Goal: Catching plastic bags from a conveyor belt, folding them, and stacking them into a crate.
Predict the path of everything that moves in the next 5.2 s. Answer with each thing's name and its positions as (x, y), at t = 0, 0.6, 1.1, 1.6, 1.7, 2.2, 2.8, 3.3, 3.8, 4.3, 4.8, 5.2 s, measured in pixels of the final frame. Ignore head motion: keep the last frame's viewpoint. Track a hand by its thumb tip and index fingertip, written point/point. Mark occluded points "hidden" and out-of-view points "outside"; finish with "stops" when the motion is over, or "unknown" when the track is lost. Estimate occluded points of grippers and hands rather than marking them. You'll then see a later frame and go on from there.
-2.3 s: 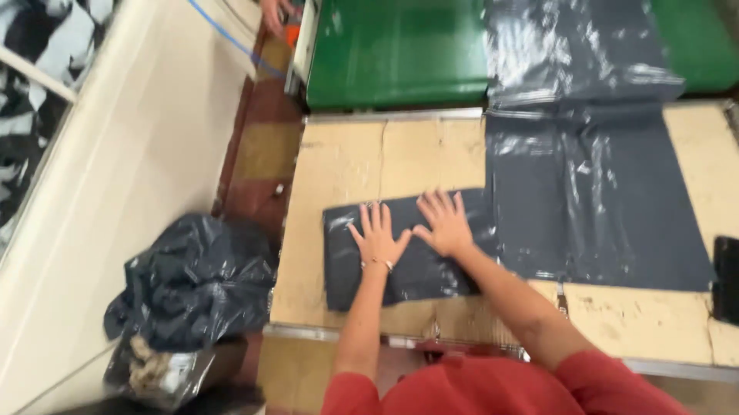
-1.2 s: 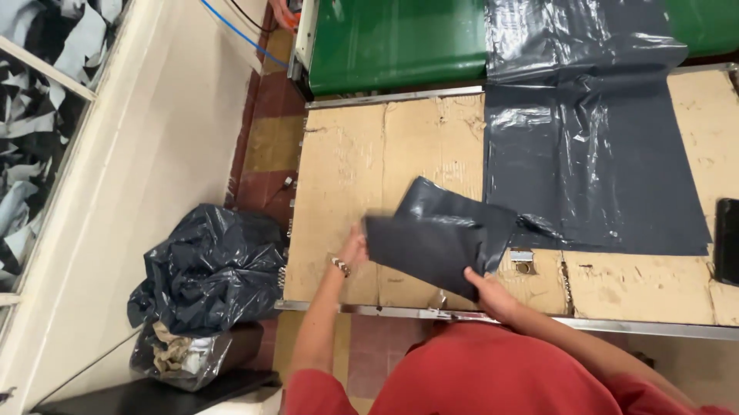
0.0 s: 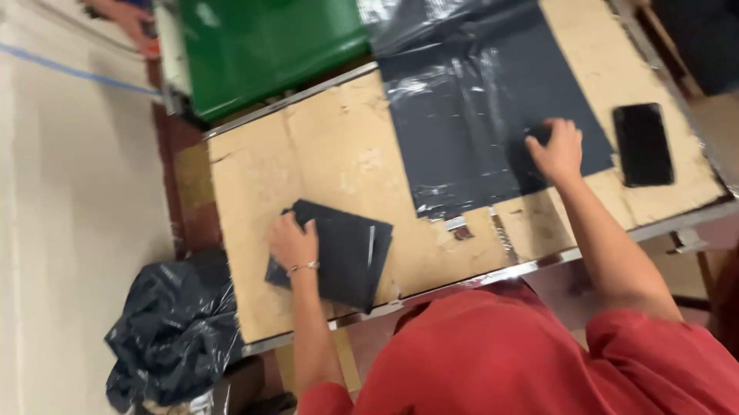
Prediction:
dark grey plastic bag: (479, 81) (475, 82) (474, 97) (474, 97) (475, 95) (510, 111) (479, 120) (457, 113) (451, 107) (479, 141) (473, 155) (492, 143)
left hand: (312, 224)/(294, 221) (464, 207)/(449, 174) (469, 197)/(460, 174) (470, 200)/(469, 198) (483, 214)/(471, 198) (437, 253)/(444, 248) (318, 89)/(345, 82) (386, 149)/(380, 151) (503, 168)/(478, 136) (354, 135)/(395, 124) (386, 163)/(371, 157) (464, 228)/(458, 227)
right hand: (527, 140)/(546, 125) (541, 129)/(591, 108) (551, 119)/(578, 121) (557, 130)/(584, 95) (550, 138)/(565, 101) (681, 163)/(640, 122) (600, 43)/(621, 12) (500, 31)/(505, 23) (469, 32)/(490, 9) (540, 66)/(543, 60) (579, 161)/(562, 155) (489, 213)/(472, 182)

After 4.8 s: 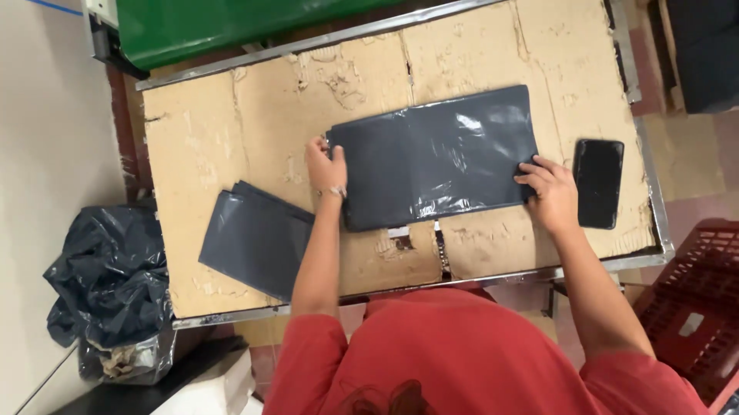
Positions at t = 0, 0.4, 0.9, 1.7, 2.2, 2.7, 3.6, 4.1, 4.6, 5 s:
dark grey plastic bag: (256, 242) (256, 242) (256, 242) (256, 242) (271, 240) (282, 230) hidden hidden hidden hidden
dark grey plastic bag: (433, 159) (451, 156) (499, 179) (522, 198) (471, 231) (429, 250) (251, 239) (274, 237) (394, 355) outside
left hand: (344, 151)/(328, 142) (408, 238)/(404, 235) (443, 142)/(436, 153) (471, 209)/(460, 198) (218, 230)/(208, 223) (223, 217)/(213, 216) (230, 226)/(201, 208) (247, 198)/(236, 186) (405, 371)/(365, 287) (714, 392)/(725, 370)
right hand: (533, 189)/(518, 180) (435, 227)/(421, 196) (518, 222)/(506, 223) (533, 206)/(543, 193) (507, 232)/(514, 219) (453, 253)/(461, 244) (266, 285)/(258, 258) (262, 300)/(254, 265) (421, 334)/(430, 334) outside

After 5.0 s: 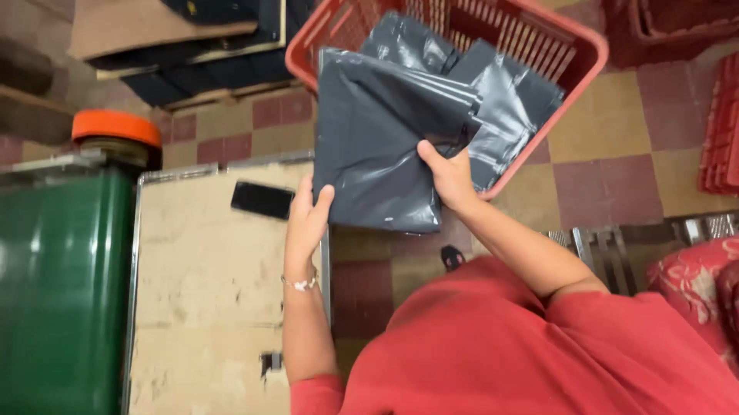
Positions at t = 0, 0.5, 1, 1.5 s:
dark grey plastic bag: (387, 141) (393, 43) (388, 59) (392, 69)
left hand: (330, 183)/(324, 169) (345, 55)/(338, 48) (363, 70)/(360, 68) (372, 104)/(367, 100)
right hand: (419, 136)/(428, 130) (440, 3)/(446, 5) (393, 53)/(384, 12) (359, 66)/(365, 36)

